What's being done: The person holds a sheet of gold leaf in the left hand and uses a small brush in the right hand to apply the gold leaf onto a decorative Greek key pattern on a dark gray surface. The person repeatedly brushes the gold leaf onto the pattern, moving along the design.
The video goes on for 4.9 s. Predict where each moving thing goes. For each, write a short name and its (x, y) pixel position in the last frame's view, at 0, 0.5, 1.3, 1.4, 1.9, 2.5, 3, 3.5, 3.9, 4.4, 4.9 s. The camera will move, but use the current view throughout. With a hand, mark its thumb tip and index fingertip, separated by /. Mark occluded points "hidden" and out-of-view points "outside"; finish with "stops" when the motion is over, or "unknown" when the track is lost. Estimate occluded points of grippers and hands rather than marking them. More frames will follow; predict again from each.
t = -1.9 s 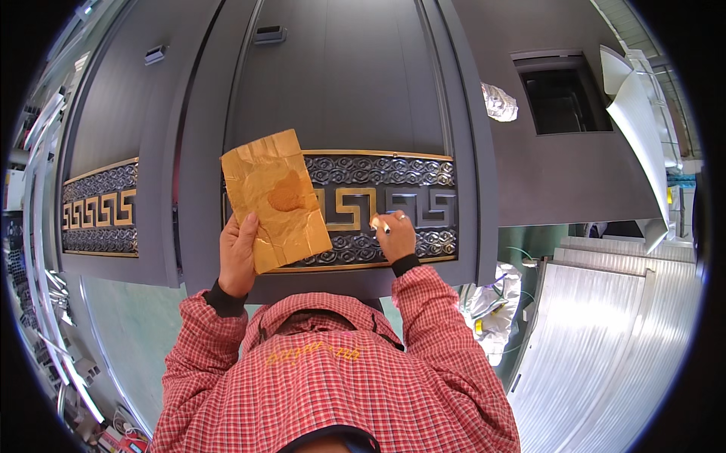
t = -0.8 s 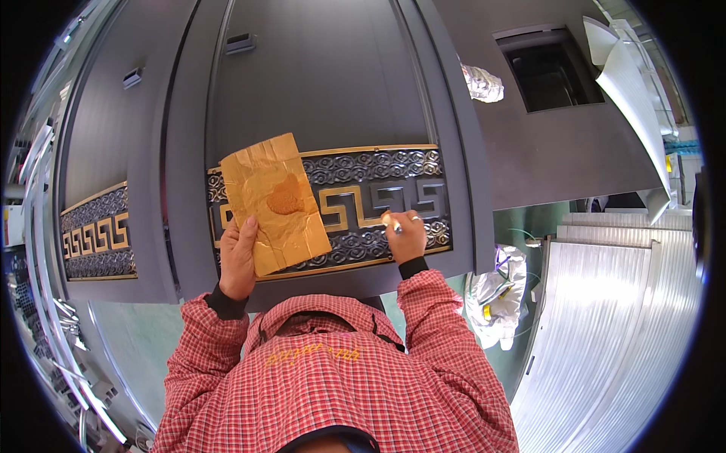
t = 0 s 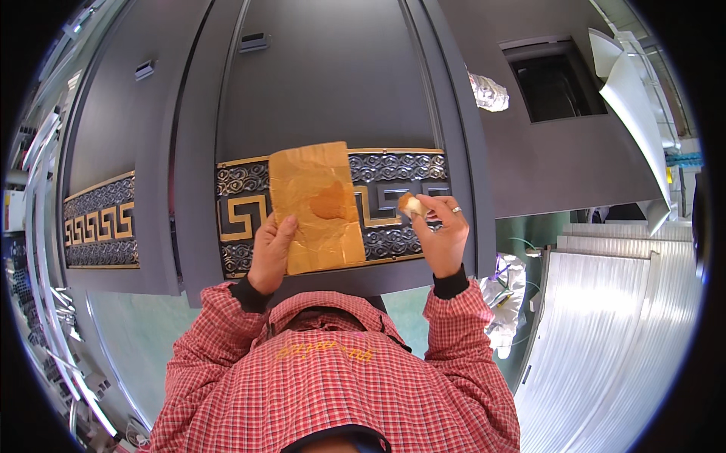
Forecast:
gold-coated rectangular sheet: (316, 208) (316, 208) (314, 203) (312, 203) (309, 202) (307, 202) (320, 206) (309, 199) (307, 198) (304, 196) (313, 200)
small gold-tipped brush: (412, 206) (421, 201) (406, 207) (405, 215) (393, 208) (396, 206) (400, 196) (404, 193) (388, 197) (389, 203) (387, 187)
left hand: (290, 218)/(302, 208) (291, 216)/(303, 206) (288, 211)/(301, 201) (286, 210)/(300, 201) (283, 210)/(294, 200) (282, 210)/(293, 200) (294, 214)/(305, 204) (283, 208)/(296, 199) (282, 206)/(295, 198) (280, 205)/(291, 196) (288, 208)/(299, 199)
right hand: (416, 216)/(420, 196) (424, 210)/(423, 196) (406, 206)/(407, 202) (405, 216)/(407, 212) (394, 211)/(394, 204) (396, 210)/(396, 203) (406, 206)/(408, 190) (407, 200)/(406, 189) (387, 200)/(387, 194) (389, 205)/(388, 200) (394, 196)/(394, 180)

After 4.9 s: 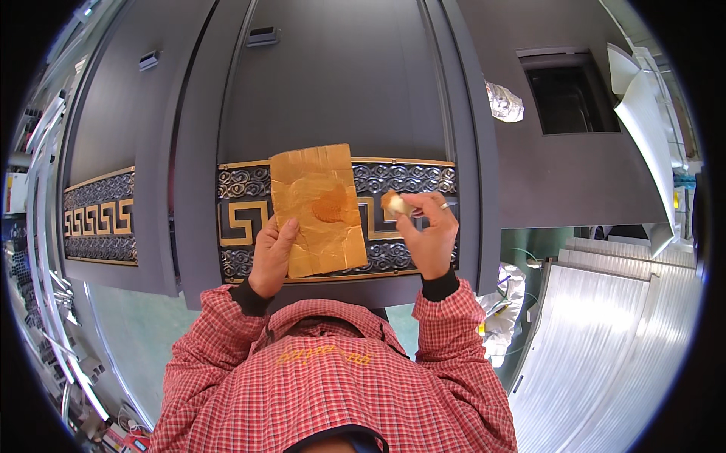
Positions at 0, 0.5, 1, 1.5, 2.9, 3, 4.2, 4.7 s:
small gold-tipped brush: (396, 204) (424, 195) (422, 205) (425, 204) (423, 205) (425, 205) (427, 233) (427, 238)
right hand: (402, 213)/(404, 198) (425, 203)/(426, 191) (420, 208)/(421, 200) (423, 207)/(425, 200) (423, 207)/(425, 199) (425, 206)/(427, 199) (427, 235)/(425, 230) (428, 239)/(428, 232)

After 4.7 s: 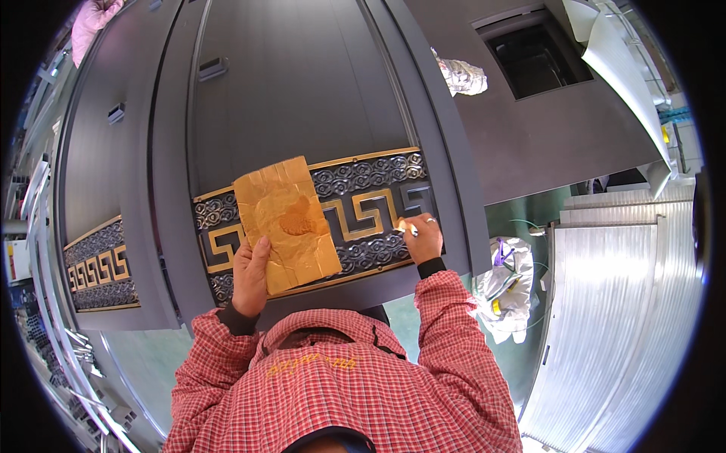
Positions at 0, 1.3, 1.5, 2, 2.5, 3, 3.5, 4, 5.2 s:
gold-coated rectangular sheet: hidden (317, 257) (306, 252) (311, 233) (324, 218) (322, 213) (322, 206) stops
small gold-tipped brush: (406, 228) (434, 224) (449, 221) (401, 226) (409, 226) (429, 222) (428, 231) (429, 232) (425, 207)
right hand: (407, 229)/(406, 222) (437, 233)/(441, 220) (445, 228)/(451, 218) (403, 229)/(404, 222) (412, 229)/(414, 221) (428, 226)/(430, 217) (427, 229)/(429, 225) (429, 230)/(431, 226) (420, 209)/(423, 204)

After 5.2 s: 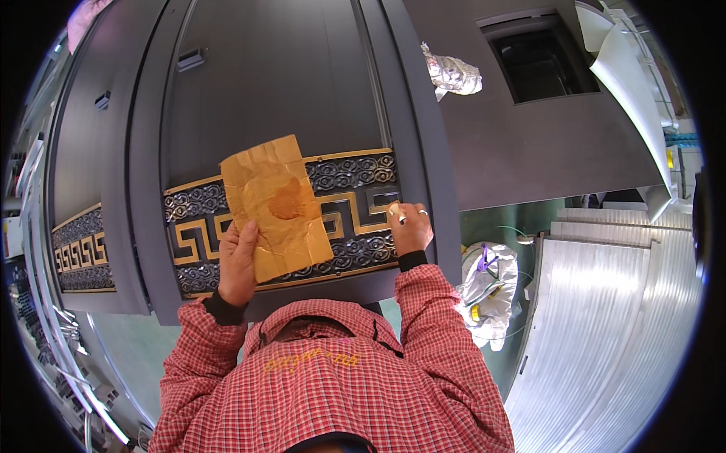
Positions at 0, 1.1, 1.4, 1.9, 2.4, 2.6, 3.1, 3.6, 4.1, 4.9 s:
gold-coated rectangular sheet: (277, 208) (278, 207) (284, 209) (303, 212) (291, 190) (295, 187) stops
small gold-tipped brush: (397, 212) (376, 202) (388, 216) (338, 220) (395, 206) (394, 202) (394, 201) (392, 200) (375, 206) (365, 208)
left hand: (250, 223)/(263, 211) (251, 219)/(263, 207) (259, 222)/(271, 209) (277, 221)/(289, 209) (265, 198)/(277, 188) (269, 195)/(280, 186) (274, 196)/(284, 186) unknown
right hand: (391, 214)/(396, 209) (374, 204)/(377, 201) (391, 219)/(393, 211) (350, 229)/(349, 215) (392, 211)/(399, 204) (393, 207)/(400, 200) (393, 206)/(398, 199) (392, 206)/(397, 198) (371, 205)/(377, 204) (369, 209)/(373, 202)

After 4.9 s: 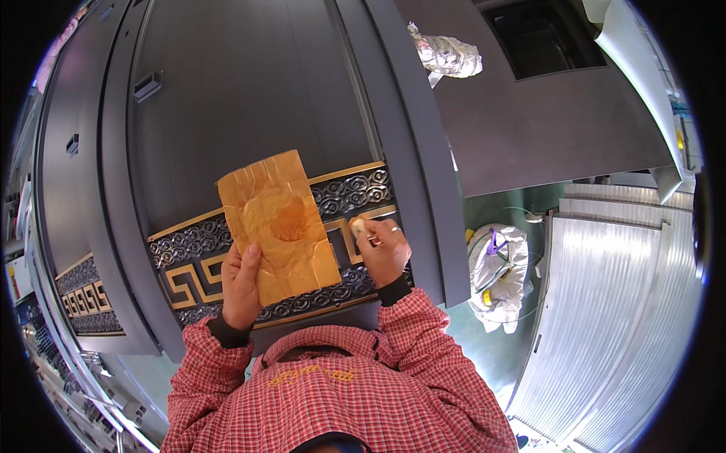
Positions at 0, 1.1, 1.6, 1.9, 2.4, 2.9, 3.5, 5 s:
gold-coated rectangular sheet: (279, 228) (281, 230) (276, 232) (276, 233) (278, 231) (279, 231) (279, 232) (262, 233)
small gold-tipped brush: (361, 230) (378, 237) (394, 256) (394, 259) (392, 220) (393, 217) (379, 222) (402, 226)
left hand: (251, 245)/(262, 228) (252, 247)/(264, 230) (249, 249)/(261, 232) (248, 250)/(260, 234) (249, 249)/(260, 232) (251, 249)/(261, 232) (250, 250)/(261, 232) (236, 252)/(246, 235)
right hand: (365, 230)/(369, 223) (383, 242)/(383, 235) (394, 253)/(396, 249) (395, 257)/(396, 250) (392, 222)/(395, 217) (394, 220)/(397, 215) (380, 222)/(384, 217) (406, 236)/(408, 225)

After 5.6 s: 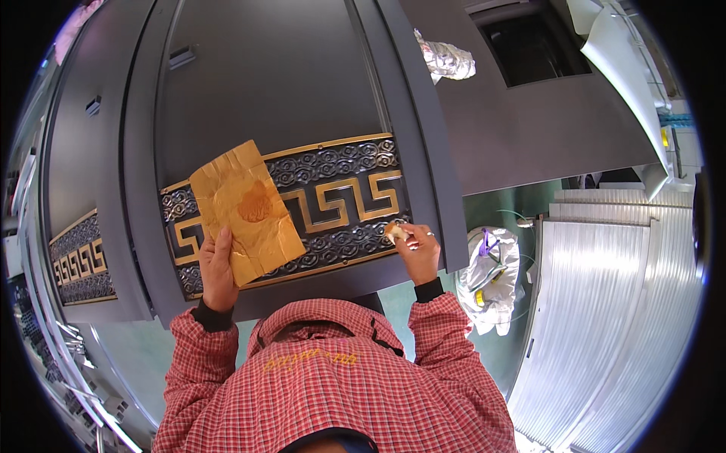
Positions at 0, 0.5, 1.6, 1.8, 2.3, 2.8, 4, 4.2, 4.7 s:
gold-coated rectangular sheet: (247, 213) (194, 281) (155, 385) (143, 385) (102, 359) (74, 336) (48, 311) stops
small gold-tipped brush: (396, 232) (379, 209) (142, 365) (130, 382) (90, 355) (62, 295) (70, 275) stops
left hand: (221, 230)/(233, 217) (184, 306)/(187, 288) (161, 399)/(159, 386) (149, 397)/(147, 386) (107, 372)/(107, 363) (77, 348)/(76, 339) (48, 321)/(49, 313) stops
right hand: (398, 240)/(400, 227) (383, 215)/(382, 201) (149, 368)/(134, 360) (134, 381)/(123, 381) (92, 353)/(87, 356) (65, 297)/(60, 293) (72, 276)/(68, 272) stops

